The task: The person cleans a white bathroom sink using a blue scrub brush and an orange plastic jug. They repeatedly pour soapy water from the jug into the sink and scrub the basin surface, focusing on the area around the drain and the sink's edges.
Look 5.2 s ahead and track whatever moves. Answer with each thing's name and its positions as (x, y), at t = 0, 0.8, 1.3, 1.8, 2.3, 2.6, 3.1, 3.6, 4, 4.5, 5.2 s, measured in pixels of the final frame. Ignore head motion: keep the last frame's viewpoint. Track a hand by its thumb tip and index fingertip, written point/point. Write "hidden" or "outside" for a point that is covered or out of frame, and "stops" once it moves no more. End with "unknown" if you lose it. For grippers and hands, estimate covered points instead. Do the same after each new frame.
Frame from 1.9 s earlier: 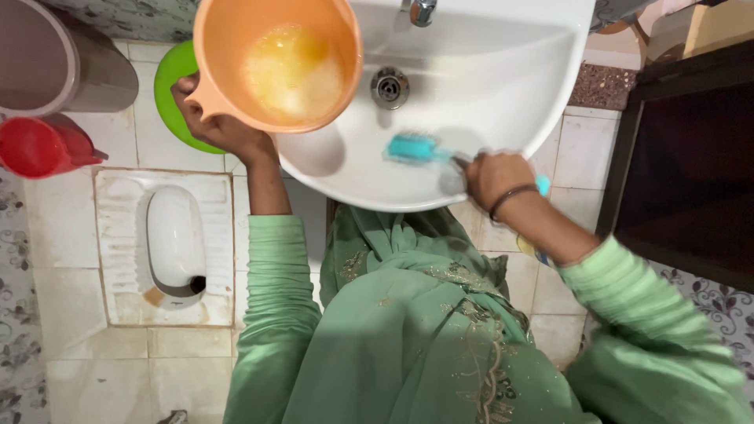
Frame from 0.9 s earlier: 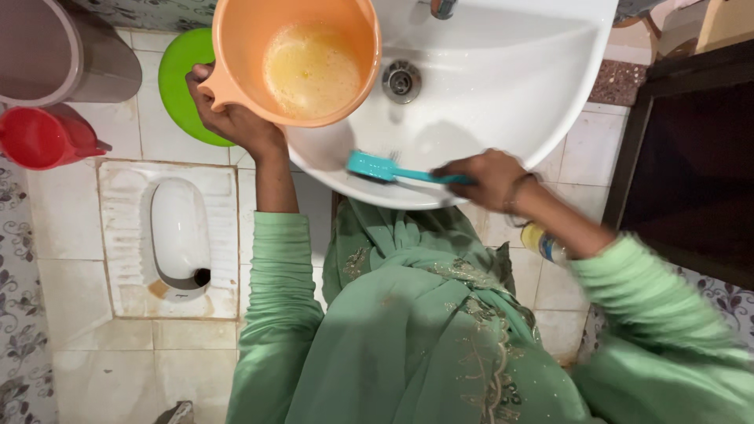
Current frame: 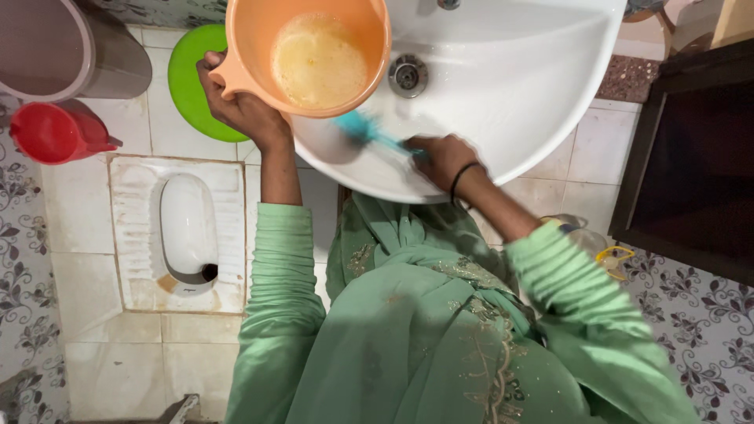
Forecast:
orange plastic jug: (307, 42) (301, 45) (298, 44) (302, 47) (302, 48) (301, 47) (312, 53) (411, 68) (523, 67) (572, 56) (596, 13)
blue scrub brush: (391, 143) (514, 118) (467, 152) (418, 163) (402, 168) (493, 121) (454, 119) (484, 169) (500, 129) (500, 129) (445, 101)
left hand: (218, 60)/(232, 64) (217, 70)/(230, 76) (220, 72)/(227, 75) (221, 72)/(229, 73) (220, 72)/(230, 76) (219, 70)/(229, 74) (231, 64)/(233, 65) (339, 109)/(331, 103) (516, 158)/(501, 144) (529, 107)/(519, 84) (448, 131)/(430, 102)
right hand: (425, 161)/(412, 147) (517, 131)/(508, 117) (485, 159)/(474, 144) (443, 171)/(431, 152) (432, 179)/(421, 160) (502, 123)/(488, 111) (464, 146)/(461, 123) (475, 130)/(457, 126) (566, 98)/(550, 87) (641, 42)/(638, 50) (634, 66)/(610, 65)

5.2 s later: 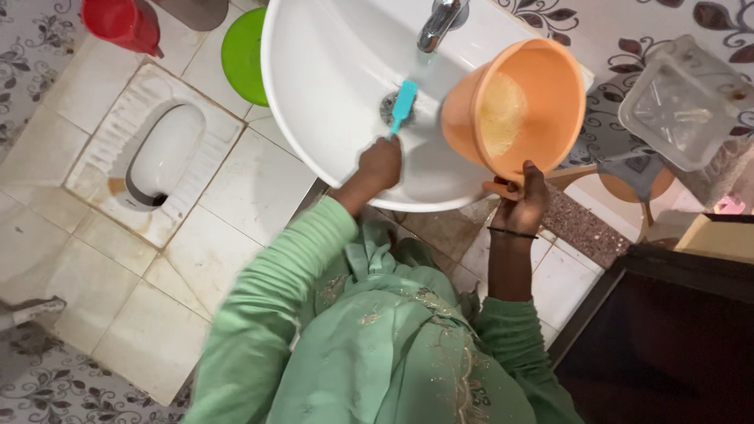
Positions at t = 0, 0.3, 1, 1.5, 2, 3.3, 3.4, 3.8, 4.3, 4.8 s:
orange plastic jug: (518, 110) (506, 107) (500, 111) (503, 111) (489, 125) (437, 140) (446, 134) (435, 136) (445, 135) (452, 134)
blue scrub brush: (394, 131) (325, 83) (366, 170) (353, 162) (342, 147) (332, 160) (327, 153) (324, 124) (284, 74) (277, 46)
left hand: (393, 164)/(392, 134) (318, 112)/(330, 93) (345, 182)/(356, 172) (335, 174)/(348, 159) (325, 159)/(342, 144) (326, 178)/(340, 164) (319, 167)/(331, 158) (309, 137)/(331, 126) (273, 105)/(291, 87) (267, 80)/(291, 64)
right hand: (532, 165)/(520, 158) (521, 163)/(518, 157) (516, 159)/(515, 150) (519, 160)/(523, 150) (506, 169)/(517, 160) (470, 175)/(480, 152) (476, 175)/(484, 153) (470, 172)/(484, 151) (480, 173)/(484, 156) (485, 183)/(478, 182)

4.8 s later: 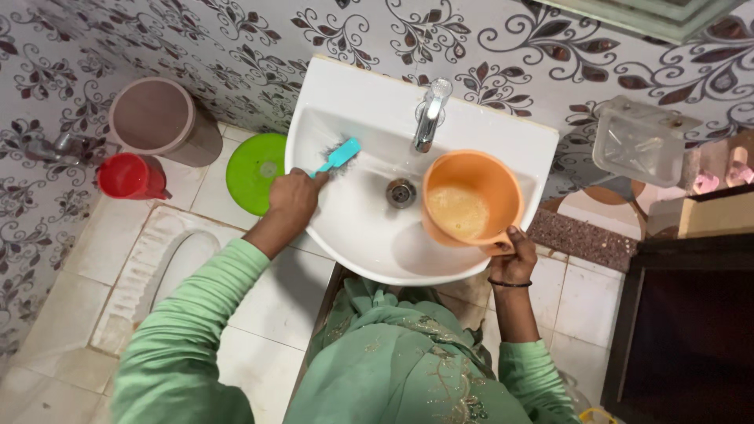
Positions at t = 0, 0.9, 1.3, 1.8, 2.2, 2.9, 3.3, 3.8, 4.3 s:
orange plastic jug: (472, 198) (474, 193) (473, 195) (484, 189) (491, 183) (496, 181) (499, 186) (498, 191) (488, 186)
blue scrub brush: (319, 171) (371, 247) (317, 170) (300, 148) (359, 239) (300, 158) (371, 243) (394, 247) (359, 225)
left hand: (310, 197)/(325, 180) (354, 251)/(363, 239) (309, 185)/(321, 176) (289, 177)/(303, 161) (331, 236)/(349, 230) (279, 182)/(290, 173) (339, 252)/(361, 244) (357, 249)/(373, 238) (340, 238)/(356, 228)
right hand: (514, 229)/(507, 230) (521, 229)/(511, 236) (520, 227)/(511, 229) (529, 226)/(519, 224) (537, 224)/(526, 228) (543, 227)/(530, 237) (543, 232)/(529, 234) (540, 228)/(524, 226) (534, 228)/(519, 214)

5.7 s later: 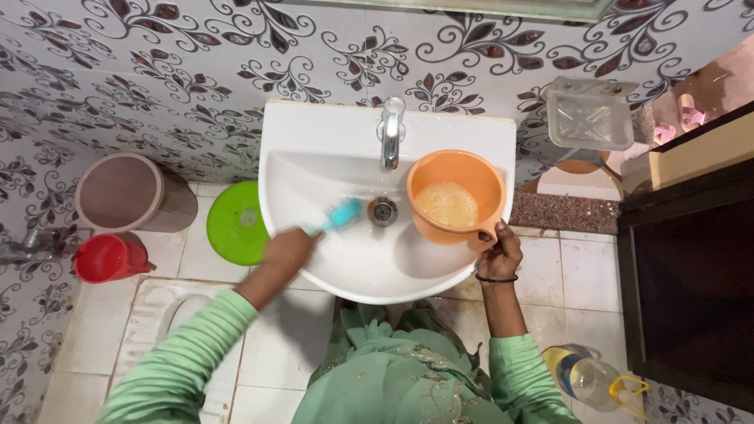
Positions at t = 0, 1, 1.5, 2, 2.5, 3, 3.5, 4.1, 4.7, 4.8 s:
blue scrub brush: (320, 230) (391, 264) (378, 263) (355, 246) (305, 217) (311, 216) (372, 264) (380, 269) (387, 270) (357, 260)
left hand: (308, 241)/(321, 231) (367, 280)/(377, 267) (359, 280)/(371, 268) (342, 259)/(358, 247) (294, 235)/(308, 222) (302, 228)/(312, 220) (358, 273)/(367, 263) (362, 282)/(370, 271) (373, 281)/(381, 270) (344, 268)/(357, 257)

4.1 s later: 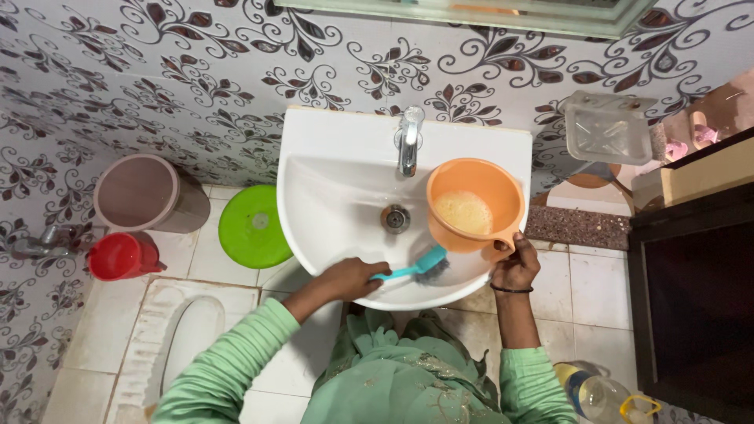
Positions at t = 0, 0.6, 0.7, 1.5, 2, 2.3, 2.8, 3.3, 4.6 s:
orange plastic jug: (475, 203) (472, 204) (471, 203) (472, 205) (471, 205) (473, 204) (470, 211) (439, 238) (444, 228)
blue scrub brush: (395, 273) (402, 274) (372, 264) (323, 225) (376, 265) (320, 220) (324, 221) (363, 250) (324, 233)
left hand: (377, 285)/(385, 275) (388, 285)/(396, 275) (360, 271)/(372, 261) (309, 237)/(324, 227) (365, 274)/(372, 264) (309, 237)/(323, 224) (318, 240)/(320, 236) (349, 266)/(361, 251) (320, 257)/(325, 242)
right hand: (521, 236)/(509, 235) (520, 234)/(509, 235) (520, 234)/(509, 233) (520, 238)/(508, 237) (519, 237)/(509, 236) (521, 239)/(509, 233) (520, 241)/(508, 237) (497, 232)/(485, 234) (503, 226)/(490, 230)

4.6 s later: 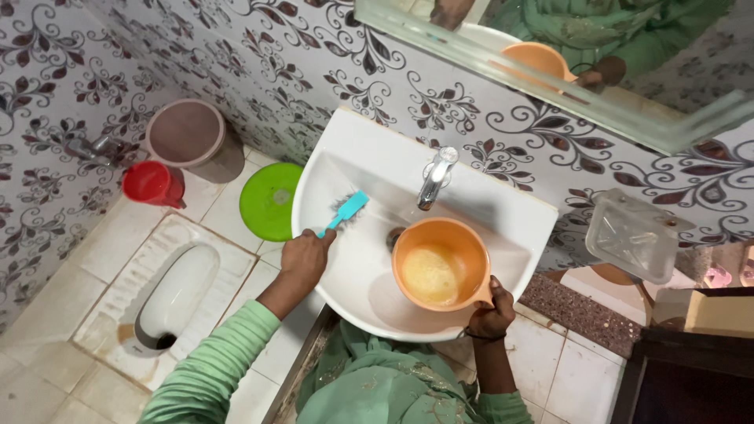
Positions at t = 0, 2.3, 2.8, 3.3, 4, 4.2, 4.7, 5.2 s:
orange plastic jug: (442, 264) (458, 263) (449, 259) (449, 259) (458, 256) stops
blue scrub brush: (330, 226) (376, 258) (376, 258) (375, 257) (378, 259) (375, 257) (376, 259) (350, 223)
right hand: (498, 284)/(485, 283) (509, 294)/(495, 278) (503, 288)/(488, 275) (504, 288)/(489, 272) (511, 290)/(493, 274) (510, 290)/(492, 274) (509, 289)/(491, 277) (513, 280)/(494, 266)

